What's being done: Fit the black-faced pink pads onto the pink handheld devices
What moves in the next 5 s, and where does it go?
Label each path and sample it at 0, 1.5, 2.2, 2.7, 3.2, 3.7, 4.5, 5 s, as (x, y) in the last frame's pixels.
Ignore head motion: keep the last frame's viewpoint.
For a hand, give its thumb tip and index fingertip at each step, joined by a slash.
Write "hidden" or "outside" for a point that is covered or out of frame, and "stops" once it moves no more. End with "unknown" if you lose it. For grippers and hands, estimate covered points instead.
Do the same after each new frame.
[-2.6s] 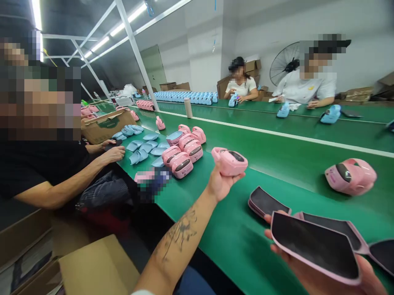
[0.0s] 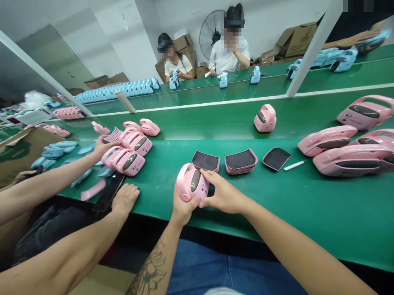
pink handheld device: (192, 184) (201, 186) (207, 188) (199, 192) (201, 196) (208, 191) (212, 200) (217, 195)
black-faced pink pad: (201, 189) (202, 190) (207, 191) (199, 203) (205, 202) (211, 202) hidden hidden
left hand: (201, 196)/(188, 170) (185, 184)/(196, 173) (189, 187)/(198, 174) (169, 179)/(188, 181) (171, 184)/(193, 181) (182, 184)/(190, 179) (221, 209)/(211, 183) (220, 208)/(211, 181)
right hand: (196, 207)/(197, 168) (216, 187)/(212, 187) (219, 185)/(210, 189) (206, 217)/(208, 183) (207, 216)/(207, 185) (211, 204)/(211, 176) (218, 205)/(212, 183) (221, 204)/(214, 181)

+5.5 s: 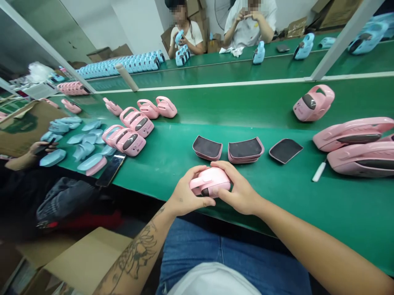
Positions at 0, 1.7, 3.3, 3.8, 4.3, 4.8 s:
pink handheld device: (211, 182) (274, 112) (265, 102) stops
pink handheld device: (166, 107) (166, 107) (166, 107) (175, 99) (177, 125) (180, 165)
black-faced pink pad: hidden hidden (221, 158) (230, 154) (226, 154) (211, 168)
left hand: (216, 203)/(208, 169) (185, 126)/(188, 130) (208, 140)/(212, 146) (188, 106)/(177, 102) unknown
right hand: (215, 189)/(212, 165) (273, 125)/(279, 121) (237, 153)/(216, 146) (252, 143)/(217, 147) (248, 149)/(210, 146) (214, 179)/(209, 153)

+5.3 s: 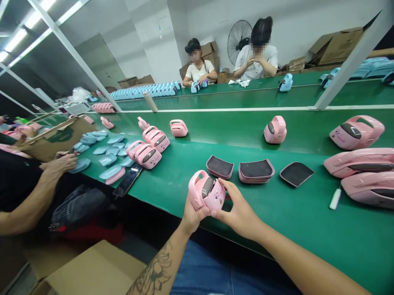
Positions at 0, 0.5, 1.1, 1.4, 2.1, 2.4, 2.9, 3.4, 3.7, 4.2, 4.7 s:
pink handheld device: (206, 192) (207, 192) (209, 193) (209, 190) (212, 192) (216, 192) (219, 194) (219, 191) (208, 187) (212, 187) (206, 191)
black-faced pink pad: (215, 197) (215, 197) (218, 198) (217, 195) (215, 195) (219, 196) (221, 198) (221, 197) (210, 190) (215, 188) (209, 201)
left hand: (209, 209)/(200, 178) (211, 211)/(201, 178) (218, 210)/(205, 179) (217, 203)/(205, 177) (210, 183)/(217, 188) (216, 184)/(220, 188) (220, 188)/(222, 189) (219, 185)/(221, 186) (203, 178)/(213, 176) (203, 179)/(215, 174) (187, 177)/(201, 181)
right hand: (210, 211)/(218, 179) (210, 213)/(217, 180) (212, 218)/(216, 181) (214, 213)/(217, 180) (221, 207)/(217, 180) (223, 209)/(222, 187) (225, 214)/(225, 190) (222, 212)/(224, 189) (226, 188)/(223, 193) (226, 187)/(215, 196) (211, 215)/(214, 186)

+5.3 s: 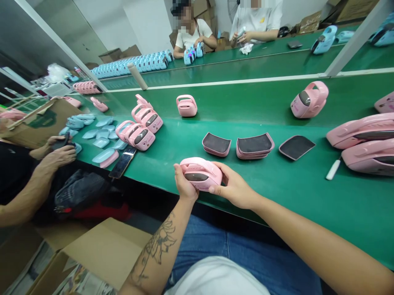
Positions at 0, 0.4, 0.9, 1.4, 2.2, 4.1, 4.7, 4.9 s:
pink handheld device: (201, 174) (211, 174) (212, 177) (213, 179) (230, 177) (282, 102) stops
pink handheld device: (187, 106) (187, 106) (187, 106) (187, 106) (187, 106) (187, 106) (182, 114) (180, 118)
left hand: (174, 163)/(191, 166) (206, 181)/(196, 156) (216, 188)/(213, 163) (214, 198)/(211, 163) (220, 194)/(214, 159) (207, 126)/(209, 129) (202, 122)/(175, 113) (191, 121)/(174, 116)
right hand: (207, 189)/(206, 163) (216, 185)/(217, 157) (216, 185)/(212, 161) (215, 190)/(211, 162) (241, 188)/(234, 162) (203, 104)/(212, 107) (178, 104)/(187, 106) (214, 121)/(221, 123)

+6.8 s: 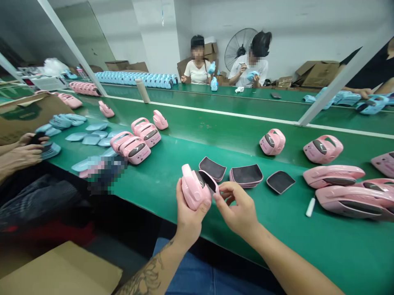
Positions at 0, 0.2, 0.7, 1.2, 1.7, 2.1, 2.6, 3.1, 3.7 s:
pink handheld device: (195, 188) (199, 188) (196, 195) (195, 199) (200, 197) (199, 191) (204, 197) (200, 190) (199, 192)
black-faced pink pad: (209, 182) (210, 193) (205, 202) (204, 206) (209, 205) (205, 198) (206, 202) (202, 196) (199, 203)
left hand: (208, 198)/(185, 178) (209, 201)/(194, 174) (204, 212)/(193, 181) (204, 216)/(190, 184) (211, 213)/(196, 181) (204, 193)/(202, 180) (208, 196)/(209, 184) (190, 185)/(202, 183) (184, 182)/(197, 181)
right hand: (217, 194)/(218, 192) (215, 201)/(212, 194) (203, 219)/(206, 185) (202, 222)/(205, 189) (203, 225)/(208, 190) (206, 217)/(209, 185) (207, 213)/(210, 192) (216, 196)/(203, 203) (204, 214)/(206, 188)

